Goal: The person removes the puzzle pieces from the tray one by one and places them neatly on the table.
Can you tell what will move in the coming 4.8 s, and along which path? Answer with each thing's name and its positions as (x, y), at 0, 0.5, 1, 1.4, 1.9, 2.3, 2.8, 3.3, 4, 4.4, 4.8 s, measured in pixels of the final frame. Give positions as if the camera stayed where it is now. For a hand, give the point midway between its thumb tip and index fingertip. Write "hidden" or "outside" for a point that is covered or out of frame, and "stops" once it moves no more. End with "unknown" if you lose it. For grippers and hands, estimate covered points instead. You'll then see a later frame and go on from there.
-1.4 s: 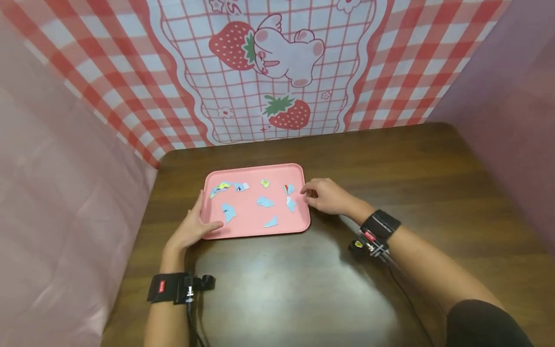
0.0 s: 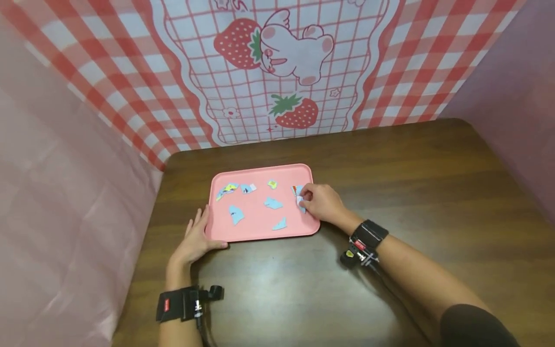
light blue puzzle piece with white tip: (301, 203) (306, 197) (322, 177) (331, 172) (332, 175) stops
right hand: (305, 200) (312, 192) (329, 173) (336, 169) (338, 172) (340, 172) (339, 171) (339, 172) (337, 172) (319, 178) (302, 188)

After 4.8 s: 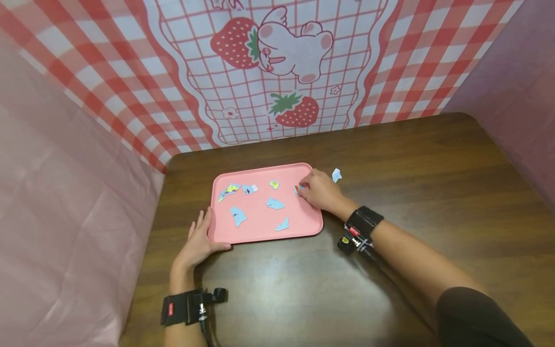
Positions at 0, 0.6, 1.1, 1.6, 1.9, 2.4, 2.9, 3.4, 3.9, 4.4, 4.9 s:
light blue puzzle piece with red stripe: (298, 190) (299, 189) (299, 189) (300, 186) (305, 184) (316, 178) (327, 175) (339, 171) (352, 169) (358, 169) (358, 172)
right hand: (304, 187) (303, 190) (303, 188) (304, 185) (309, 183) (319, 177) (332, 172) (344, 170) (357, 167) (364, 167) (365, 169)

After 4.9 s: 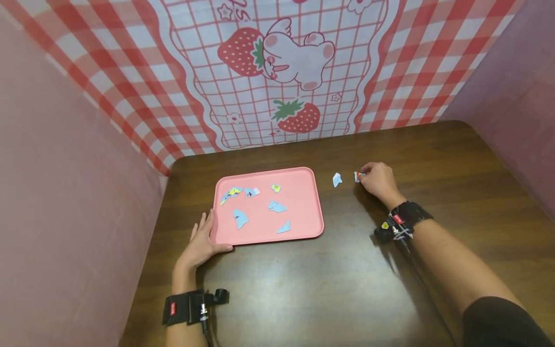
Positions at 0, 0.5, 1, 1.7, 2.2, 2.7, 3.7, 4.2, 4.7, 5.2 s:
large jagged light blue puzzle piece: (277, 206) (277, 206) (277, 206) (277, 206) (277, 206) (274, 206) (274, 206) (281, 203) (290, 195) (302, 189)
right hand: (365, 174) (366, 172) (357, 171) (312, 188) (293, 201) (282, 205) (281, 206) (289, 202) (299, 195) (310, 189)

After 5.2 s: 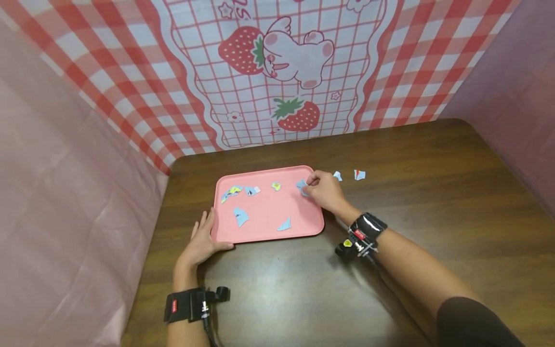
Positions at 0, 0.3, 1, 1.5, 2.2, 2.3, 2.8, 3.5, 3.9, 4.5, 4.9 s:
large jagged light blue puzzle piece: (302, 187) (310, 184) (325, 178) (336, 173) (363, 170) (366, 169) (376, 169) (382, 170) stops
right hand: (310, 187) (318, 183) (333, 178) (345, 173) (370, 168) (373, 168) (382, 167) (388, 168) (388, 169) (392, 170) (380, 168)

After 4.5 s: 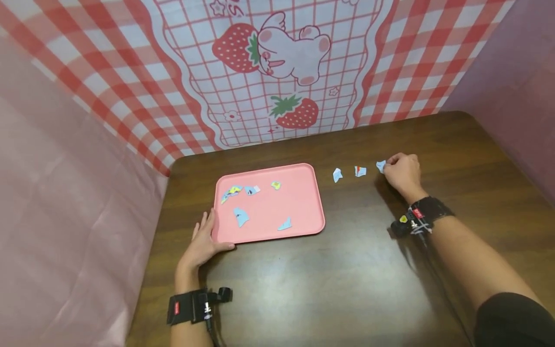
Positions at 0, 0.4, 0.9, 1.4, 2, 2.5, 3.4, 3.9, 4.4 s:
thin triangular light blue puzzle piece: (285, 225) (285, 225) (285, 225) (285, 225) (284, 226) (284, 226) (310, 195) (331, 177) (358, 168)
right hand: (393, 166) (381, 164) (322, 190) (292, 220) (290, 227) (291, 225) (314, 194) (337, 178) (365, 167)

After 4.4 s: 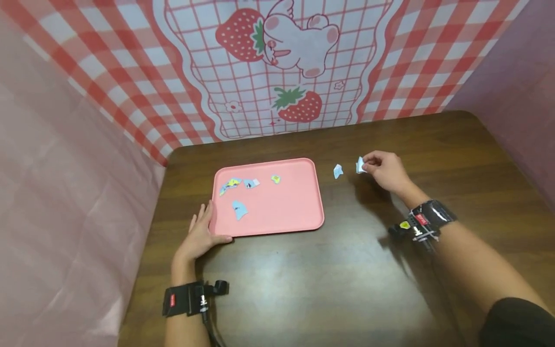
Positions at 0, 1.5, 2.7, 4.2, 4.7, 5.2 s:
thin triangular light blue puzzle piece: (360, 165) (399, 163) stops
right hand: (367, 164) (405, 161) (407, 160) (319, 169) (289, 175) (278, 177)

